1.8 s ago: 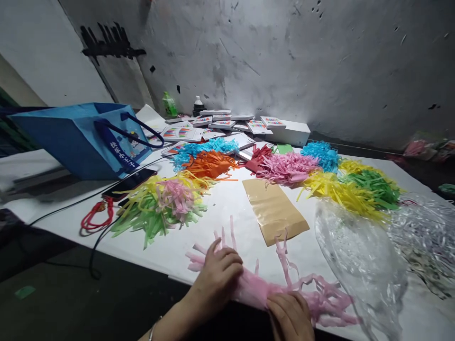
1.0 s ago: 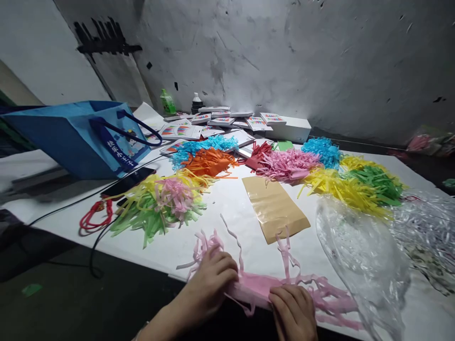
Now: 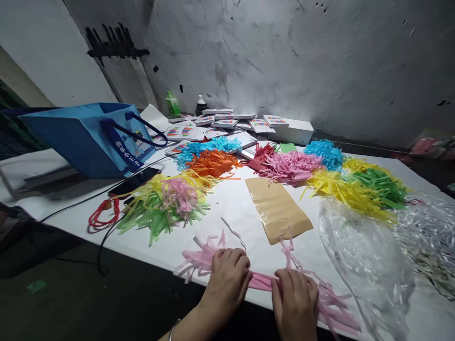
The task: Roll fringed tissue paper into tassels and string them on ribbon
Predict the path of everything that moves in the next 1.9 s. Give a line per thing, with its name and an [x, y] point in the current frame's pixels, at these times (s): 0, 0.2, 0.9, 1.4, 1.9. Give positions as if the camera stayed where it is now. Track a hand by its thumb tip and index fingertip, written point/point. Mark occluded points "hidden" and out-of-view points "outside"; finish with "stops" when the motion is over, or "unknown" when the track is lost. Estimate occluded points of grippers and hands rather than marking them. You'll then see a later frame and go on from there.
pink fringed tissue tassel: [261, 281] [263, 289] [260, 294] [260, 290] [261, 300]
left hand: [247, 269]/[251, 272] [256, 286]/[256, 287] [249, 285]/[253, 293] [246, 279]/[250, 288] [248, 291]/[249, 299]
right hand: [279, 281]/[272, 280] [277, 298]/[270, 291] [277, 304]/[267, 300] [278, 292]/[269, 289] [278, 303]/[272, 307]

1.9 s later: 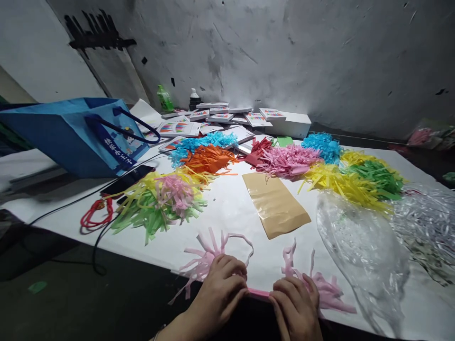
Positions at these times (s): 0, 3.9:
pink fringed tissue tassel: [259, 295] outside
left hand: [246, 286]/[247, 294] [302, 312]/[292, 324]
right hand: [276, 296]/[271, 301] [317, 333]/[305, 335]

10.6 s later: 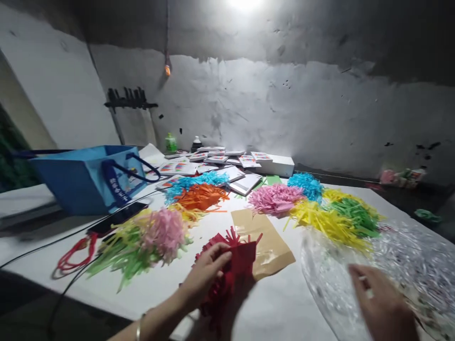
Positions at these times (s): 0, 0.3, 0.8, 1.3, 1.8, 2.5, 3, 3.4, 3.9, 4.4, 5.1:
stack of red fringed tissue: [226, 270] [227, 280] [229, 278] [232, 277] [234, 276] stops
left hand: [235, 251]/[233, 254] [245, 293]/[249, 282] [248, 289]/[252, 292] [255, 299]/[257, 297] [257, 296]/[258, 299] [260, 295]/[260, 303] [261, 297]/[260, 307] [262, 297]/[260, 308] [261, 297]/[261, 307] [262, 297]/[261, 308] [264, 306]/[263, 305]
right hand: [347, 276]/[346, 272] [251, 304]/[244, 293] [262, 307]/[254, 297] [257, 306]/[257, 317] [263, 309]/[255, 307] [264, 303]/[259, 315] [260, 309]/[258, 317] [258, 316]/[257, 319] [262, 312]/[258, 325] [260, 317]/[257, 323] [265, 314]/[265, 326]

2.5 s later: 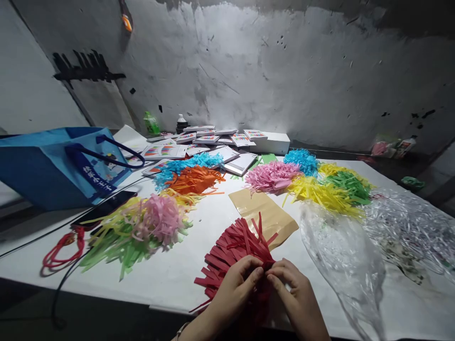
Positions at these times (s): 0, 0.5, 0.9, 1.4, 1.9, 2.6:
left hand: [265, 267]/[266, 273] [267, 269]/[266, 277] [267, 269]/[266, 278] [267, 270]/[266, 277] [268, 269]/[266, 278] [269, 276]/[268, 275]
right hand: [269, 274]/[265, 284] [266, 279]/[264, 286] [264, 285]/[264, 288] [268, 281]/[265, 292] [267, 286]/[264, 291] [271, 282]/[271, 292]

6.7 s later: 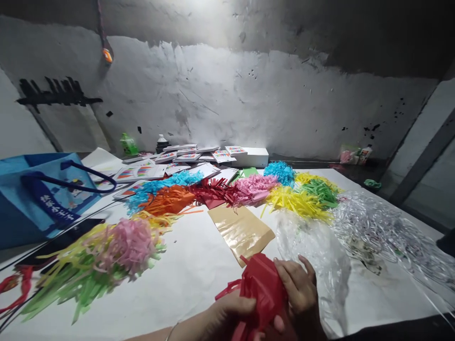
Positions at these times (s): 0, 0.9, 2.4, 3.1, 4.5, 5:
red fringed tissue sheet: [262, 289] [236, 285] [227, 296] [225, 300] [221, 304] [224, 301]
right hand: [289, 280]/[279, 259] [258, 311]/[241, 290] [237, 318]/[239, 327] [245, 293]/[242, 305] [236, 299]/[231, 301] [238, 286]/[241, 293]

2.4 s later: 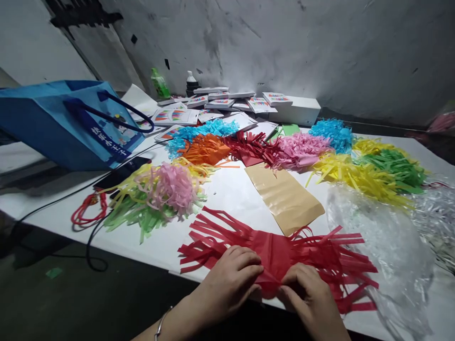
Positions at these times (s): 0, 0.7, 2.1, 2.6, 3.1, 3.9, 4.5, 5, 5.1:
red fringed tissue sheet: [272, 260] [270, 263] [266, 266] [266, 261] [265, 265] stops
left hand: [259, 286]/[267, 275] [249, 254]/[255, 260] [252, 259]/[250, 263] [253, 246]/[248, 249] [248, 264]/[251, 257] [255, 247]/[252, 237] [254, 263]/[251, 263] [254, 255]/[253, 258] [257, 258]/[253, 262]
right hand: [283, 283]/[287, 293] [292, 263]/[288, 272] [287, 271]/[276, 265] [280, 250]/[283, 258] [288, 266]/[277, 263] [275, 254]/[271, 262] [288, 269]/[278, 268] [278, 262]/[274, 269] [275, 262]/[273, 268]

